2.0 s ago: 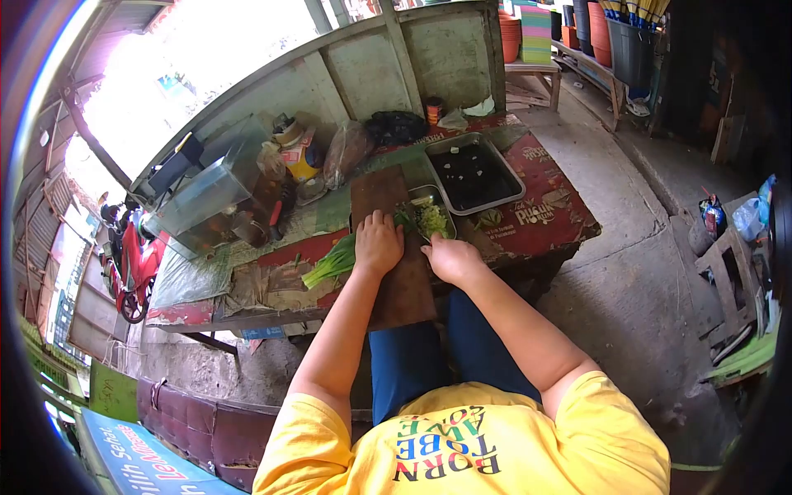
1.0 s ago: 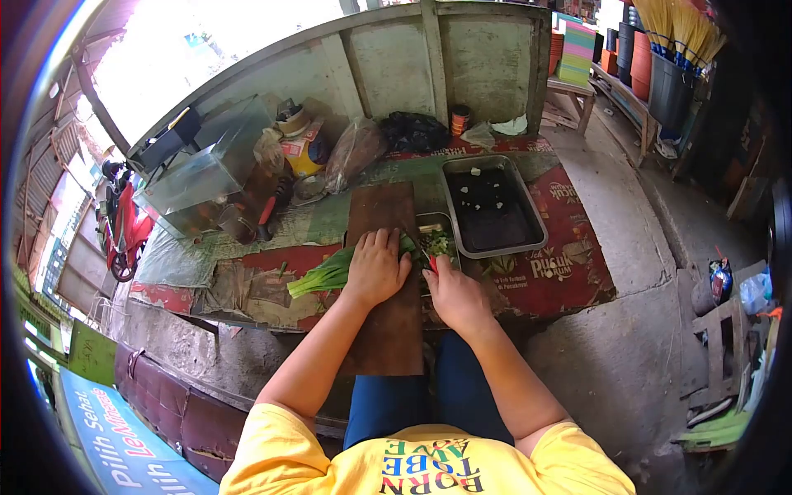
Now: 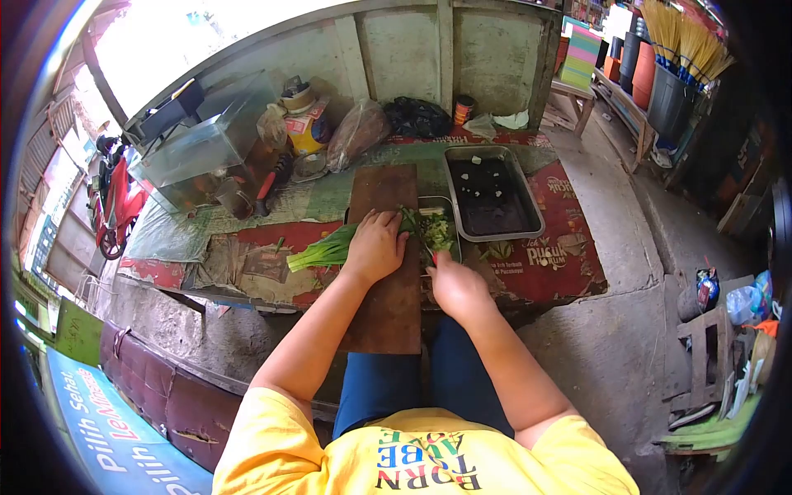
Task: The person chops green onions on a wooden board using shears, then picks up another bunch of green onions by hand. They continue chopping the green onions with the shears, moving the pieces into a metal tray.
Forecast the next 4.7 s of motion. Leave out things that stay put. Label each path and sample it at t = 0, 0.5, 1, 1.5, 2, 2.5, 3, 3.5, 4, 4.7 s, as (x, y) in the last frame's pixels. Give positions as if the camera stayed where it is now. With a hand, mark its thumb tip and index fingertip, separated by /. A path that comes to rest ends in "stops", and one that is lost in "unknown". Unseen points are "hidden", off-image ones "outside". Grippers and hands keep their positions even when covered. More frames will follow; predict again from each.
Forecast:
red-handled cutting blade: (429, 254) (428, 249) (420, 238) (432, 253) (424, 234) (443, 246) (428, 248) (419, 238) (425, 249) (430, 265)
right hand: (431, 269)/(444, 264) (428, 264)/(443, 254) (420, 253)/(432, 245) (431, 270)/(445, 263) (422, 242)/(436, 238) (442, 254)/(455, 253) (427, 261)/(440, 259) (416, 246)/(429, 246) (426, 262)/(441, 261) (428, 278)/(443, 276)

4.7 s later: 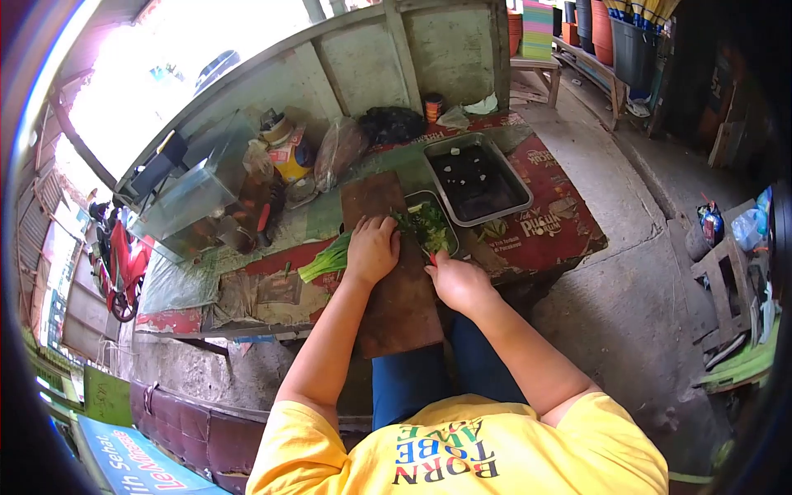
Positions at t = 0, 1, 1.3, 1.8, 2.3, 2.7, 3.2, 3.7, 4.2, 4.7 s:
bunch of green onions: (338, 254) (336, 256) (337, 256) (335, 257) (336, 258) (335, 257) (332, 257) (330, 259) (331, 259) (322, 272)
red-handled cutting blade: (429, 256) (419, 247) (435, 260) (409, 239) (431, 263) (412, 247) (418, 253) (410, 248) (406, 245) (421, 251)
left hand: (395, 233)/(392, 225) (390, 238)/(391, 225) (390, 239)/(388, 227) (392, 239)/(389, 228) (391, 238)/(387, 226) (392, 242)/(386, 228) (385, 241)/(384, 228) (386, 241)/(382, 228) (387, 240)/(383, 231) (376, 259)/(376, 233)
right hand: (430, 268)/(444, 264) (416, 258)/(430, 256) (435, 274)/(448, 270) (406, 251)/(421, 249) (431, 274)/(446, 270) (410, 260)/(424, 256) (416, 265)/(430, 260) (407, 259)/(423, 256) (404, 255)/(419, 251) (419, 266)/(435, 262)

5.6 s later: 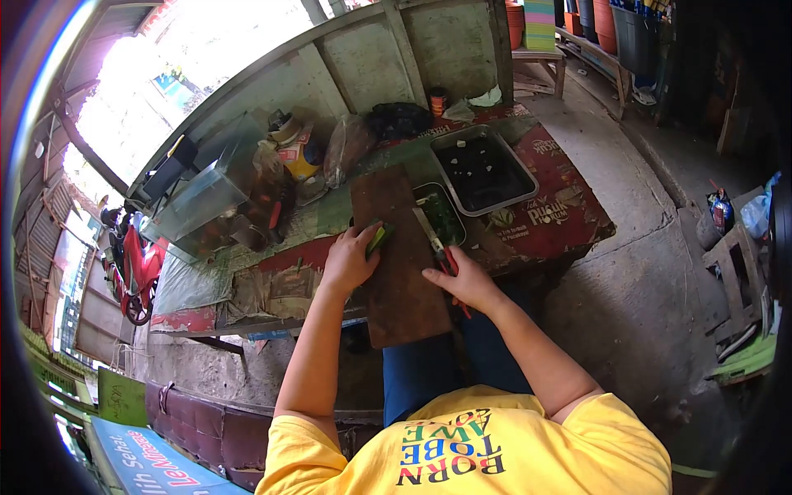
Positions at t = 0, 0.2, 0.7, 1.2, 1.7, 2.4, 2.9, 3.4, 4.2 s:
bunch of green onions: (371, 243) (371, 242) (358, 248) (350, 254) (351, 255) (351, 257) (348, 256) (352, 255) (345, 253)
red-handled cutting blade: (439, 250) (436, 253) (440, 247) (434, 228) (431, 231) (441, 240) (446, 244) (445, 231) (438, 221)
left hand: (377, 253)/(379, 223) (373, 255)/(377, 223) (382, 242)/(388, 211) (405, 227)/(395, 208) (401, 221)/(394, 210) (407, 226)/(396, 212) (405, 229)/(393, 212) (403, 230)/(392, 216) (394, 230)/(390, 212)
right hand: (430, 271)/(445, 259) (428, 279)/(433, 262) (433, 269)/(434, 253) (433, 239)/(446, 236) (432, 244)/(445, 239) (440, 253)/(453, 249) (447, 255)/(461, 250) (440, 240)/(455, 243) (434, 235)/(449, 233)

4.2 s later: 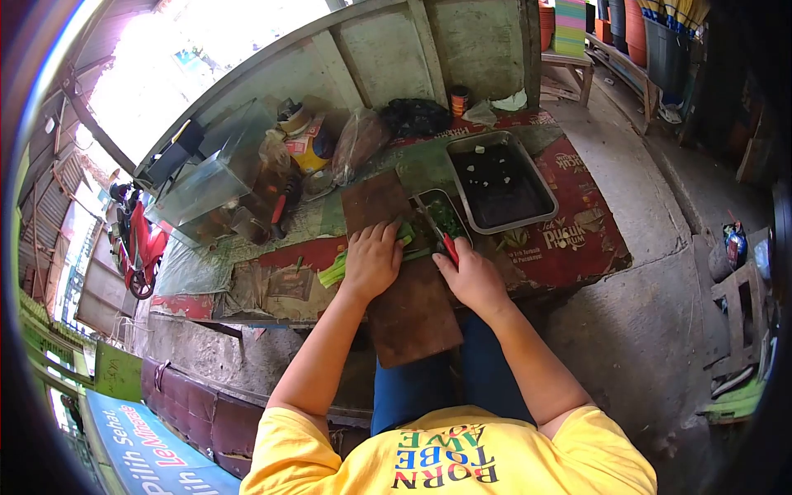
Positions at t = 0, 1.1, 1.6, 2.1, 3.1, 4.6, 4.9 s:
red-handled cutting blade: (445, 240) (436, 254) (429, 249) (421, 239) (420, 241) (446, 270) (439, 258)
right hand: (439, 256)/(457, 253) (436, 268)/(450, 265) (432, 263)/(445, 258) (422, 251)/(437, 247) (421, 256)/(435, 251) (445, 286)/(461, 281) (440, 274)/(456, 269)

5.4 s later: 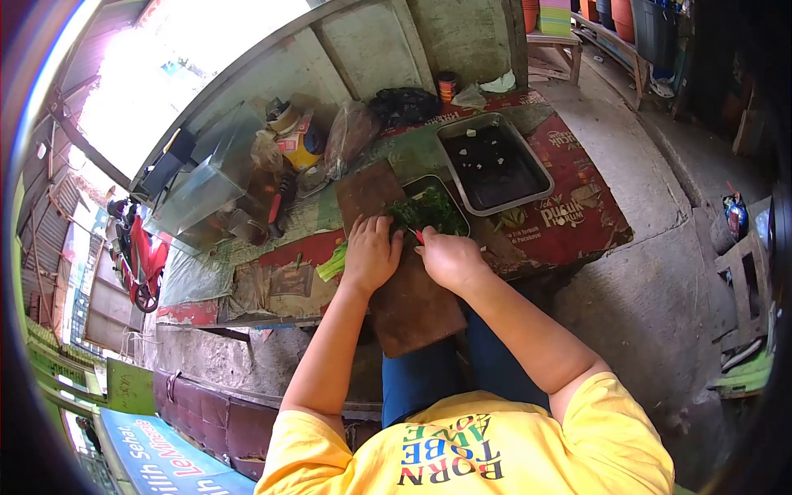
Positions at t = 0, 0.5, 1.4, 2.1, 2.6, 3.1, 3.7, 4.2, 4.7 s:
left hand: (398, 235)/(388, 219) (394, 237)/(389, 218) (393, 236)/(388, 224) (393, 236)/(385, 224) (391, 242)/(384, 225) (390, 240)/(385, 226) (388, 239)/(381, 227) (389, 251)/(380, 227) (386, 243)/(383, 227)
right hand: (420, 251)/(434, 242) (425, 255)/(440, 247) (412, 246)/(427, 239) (430, 262)/(446, 253) (421, 250)/(426, 242) (417, 252)/(430, 246) (421, 261)/(435, 252) (416, 253)/(424, 245) (423, 260)/(433, 252)

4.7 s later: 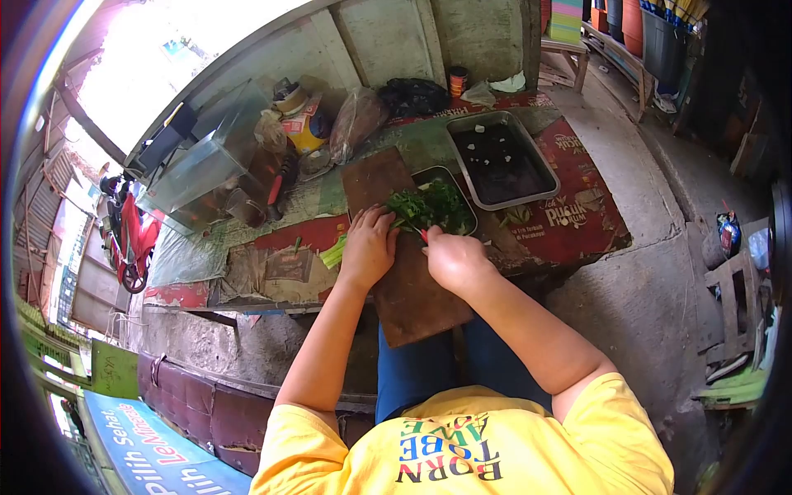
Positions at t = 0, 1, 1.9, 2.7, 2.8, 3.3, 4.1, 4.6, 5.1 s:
red-handled cutting blade: (422, 233) (410, 225) (419, 238) (406, 225) (404, 223) (436, 253) (403, 225) (440, 261) (412, 240)
right hand: (430, 250)/(440, 243) (407, 237)/(424, 233) (419, 254)/(436, 248) (405, 239)/(421, 233) (404, 237)/(417, 230) (438, 270)/(454, 263) (410, 241)/(418, 230) (447, 281)/(458, 270) (415, 257)/(428, 249)

